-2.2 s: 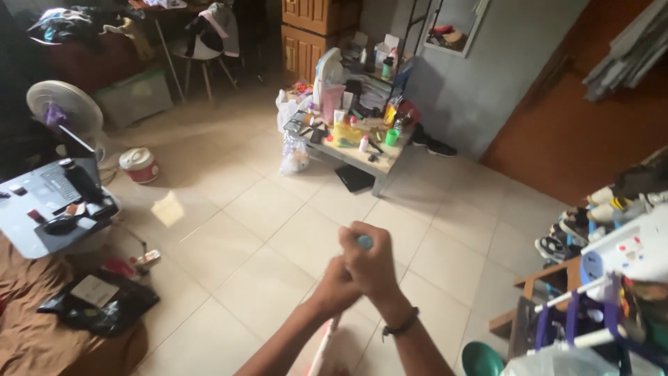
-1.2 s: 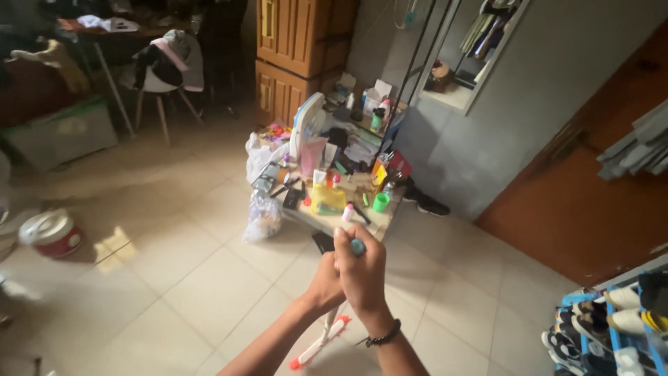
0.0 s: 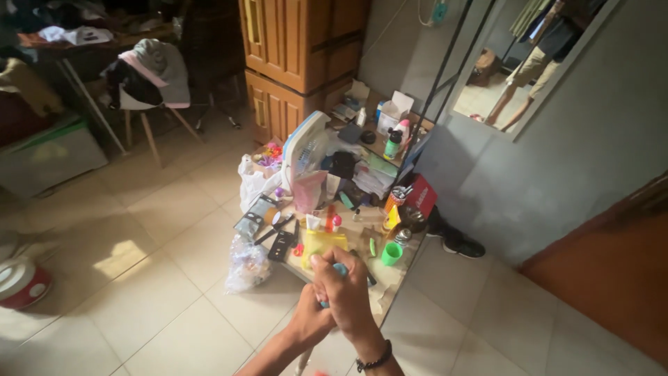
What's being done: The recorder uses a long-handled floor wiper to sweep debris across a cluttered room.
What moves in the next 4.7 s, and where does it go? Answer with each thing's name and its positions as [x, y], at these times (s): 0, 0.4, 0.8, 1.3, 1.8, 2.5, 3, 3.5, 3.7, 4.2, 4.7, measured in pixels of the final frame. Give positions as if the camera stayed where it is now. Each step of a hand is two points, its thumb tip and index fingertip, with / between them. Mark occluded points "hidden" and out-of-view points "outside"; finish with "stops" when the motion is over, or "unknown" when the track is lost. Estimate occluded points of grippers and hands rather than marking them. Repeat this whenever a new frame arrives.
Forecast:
long-handled floor wiper with red-and-white head and blue grip: [309, 347] [328, 289] [299, 304] [288, 294] [287, 288] [283, 286] [283, 284] [305, 294] [336, 307] [431, 356] outside
left hand: [348, 304]/[345, 298] [348, 290]/[344, 287] [330, 273]/[330, 269] [319, 265]/[318, 263] [316, 256]/[314, 257] [313, 253]/[312, 251] [311, 250]/[310, 248] [333, 268]/[335, 264] [371, 285]/[370, 281] [477, 353]/[464, 337] outside
right hand: [315, 259]/[323, 280] [322, 242]/[325, 261] [304, 230]/[305, 245] [290, 217]/[293, 231] [286, 211]/[289, 223] [283, 205]/[286, 217] [282, 202]/[286, 213] [312, 211]/[314, 225] [361, 228]/[360, 246] [493, 277]/[490, 302] outside

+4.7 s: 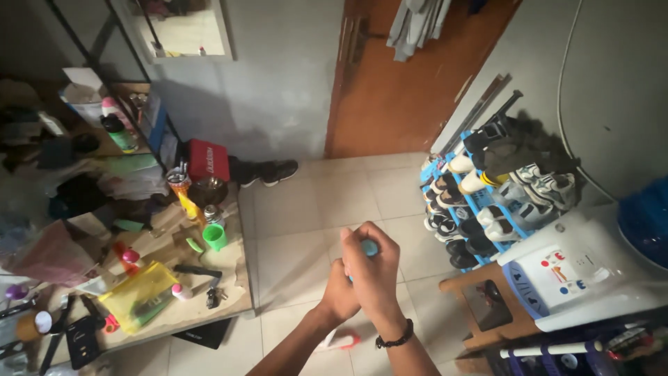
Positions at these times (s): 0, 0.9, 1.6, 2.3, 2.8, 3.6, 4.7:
long-handled floor wiper with red-and-white head and blue grip: [340, 311] [307, 159] [329, 108] [307, 28] [268, 34] [270, 66] [301, 155]
left hand: [378, 280]/[372, 275] [347, 167]/[349, 157] [352, 121]/[342, 119] [320, 28]/[313, 34] [263, 34]/[257, 32] [257, 68]/[258, 74] [269, 150]/[271, 157]
right hand: [346, 233]/[355, 256] [318, 95]/[320, 114] [342, 42]/[345, 53] outside outside [245, 7]/[261, 13] [261, 91]/[274, 91]

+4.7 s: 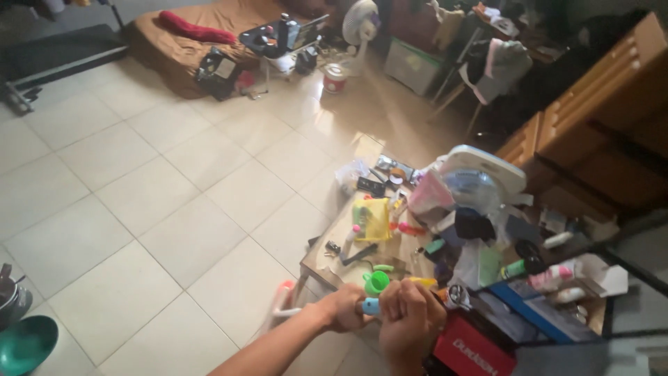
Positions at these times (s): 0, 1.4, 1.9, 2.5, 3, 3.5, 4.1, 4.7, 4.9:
long-handled floor wiper with red-and-white head and blue grip: [324, 309] [263, 222] [246, 307] outside outside outside outside outside outside
left hand: [372, 315]/[365, 313] [268, 204]/[266, 213] [234, 266]/[235, 276] outside outside outside outside outside outside
right hand: [408, 281]/[405, 308] [233, 132]/[256, 156] [203, 269]/[232, 258] outside outside outside outside outside outside

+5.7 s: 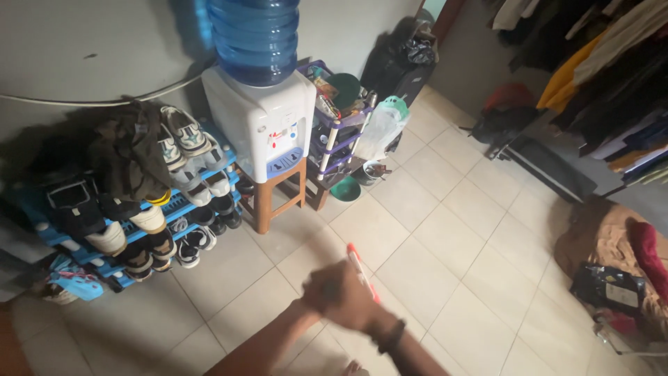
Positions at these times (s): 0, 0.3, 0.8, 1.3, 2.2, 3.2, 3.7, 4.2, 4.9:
long-handled floor wiper with red-and-white head and blue grip: [347, 284] [361, 309] [427, 253] [456, 236] [468, 164] [451, 133] [461, 110] [450, 102] [518, 88]
left hand: [357, 287]/[361, 279] [394, 295]/[392, 280] [413, 258]/[416, 259] [455, 237]/[450, 227] [467, 185]/[463, 180] [461, 165]/[466, 159] [482, 115]/[471, 124] [467, 115]/[459, 119] [541, 111]/[536, 112]
right hand: [305, 294]/[320, 301] [385, 270]/[405, 286] [423, 258]/[437, 260] [510, 188]/[521, 202] [503, 112]/[508, 126] [476, 89]/[480, 100] [504, 56]/[508, 70] [488, 65]/[493, 79] [508, 72]/[517, 81]

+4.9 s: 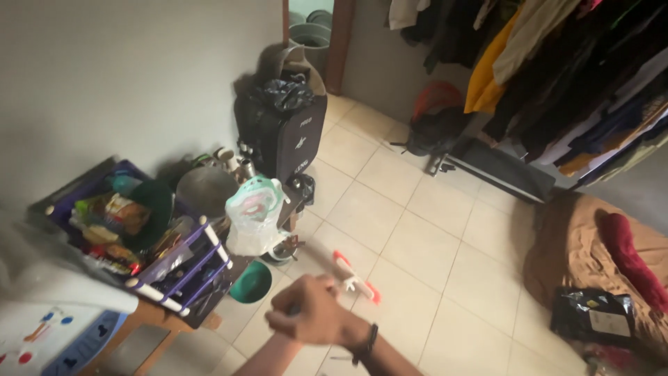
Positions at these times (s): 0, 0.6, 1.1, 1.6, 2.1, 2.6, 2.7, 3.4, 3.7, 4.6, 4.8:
long-handled floor wiper with red-and-white head and blue grip: [330, 292] [346, 247] [356, 210] [421, 369] outside outside outside outside outside outside outside
left hand: [393, 295]/[387, 294] [388, 279]/[384, 278] [374, 234]/[369, 233] outside outside outside outside outside outside outside outside
right hand: [273, 318]/[298, 324] [342, 254]/[362, 257] [343, 190]/[348, 196] outside outside outside outside outside outside unknown

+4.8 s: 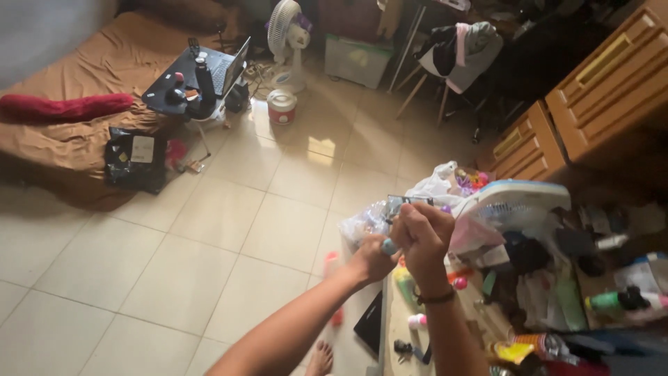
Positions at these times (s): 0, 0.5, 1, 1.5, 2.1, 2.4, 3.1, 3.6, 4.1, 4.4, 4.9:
long-handled floor wiper with red-and-white head and blue grip: [365, 265] [303, 237] [325, 172] [301, 148] [317, 120] [306, 121] [301, 69] [311, 30] [335, 23] [347, 11] outside
left hand: [403, 250]/[397, 251] [351, 232]/[345, 234] [354, 167]/[350, 173] [340, 150]/[337, 154] [342, 125]/[337, 128] [337, 121]/[335, 124] [325, 74]/[323, 80] [347, 27]/[340, 35] [354, 30]/[352, 35] [357, 22]/[356, 25] [368, 8]/[366, 12]
right hand: [414, 207]/[410, 225] [396, 177]/[393, 187] [345, 111]/[352, 131] [362, 79]/[361, 88] [362, 54]/[360, 63] [366, 47]/[365, 58] outside/[336, 12] outside outside outside outside

